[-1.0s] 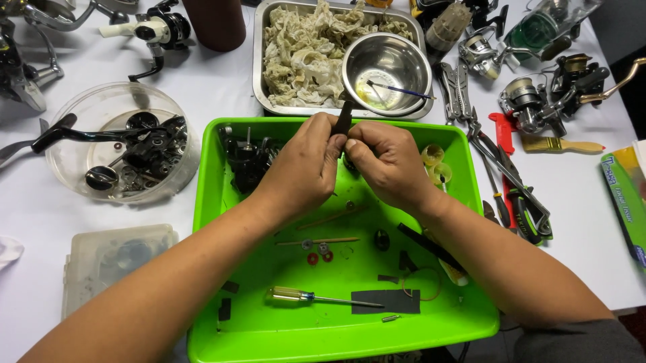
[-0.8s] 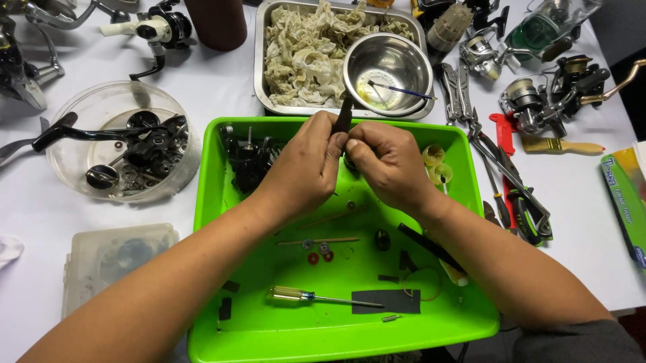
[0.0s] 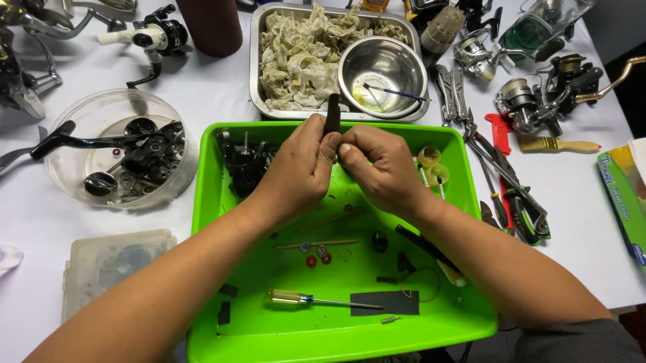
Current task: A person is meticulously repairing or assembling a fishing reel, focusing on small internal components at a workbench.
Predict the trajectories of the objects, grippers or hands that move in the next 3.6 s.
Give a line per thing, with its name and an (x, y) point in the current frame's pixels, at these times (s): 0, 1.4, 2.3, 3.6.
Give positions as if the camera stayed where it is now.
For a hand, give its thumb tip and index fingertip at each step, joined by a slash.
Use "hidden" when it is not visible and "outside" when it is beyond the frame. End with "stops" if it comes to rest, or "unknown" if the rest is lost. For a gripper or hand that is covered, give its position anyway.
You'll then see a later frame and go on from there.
left hand: (333, 133)/(335, 145) (341, 137)/(343, 140) (340, 141)/(340, 152) (337, 137)/(341, 133)
right hand: (344, 142)/(344, 162) (348, 141)/(349, 160) (346, 143)/(351, 162) (397, 174)/(403, 186)

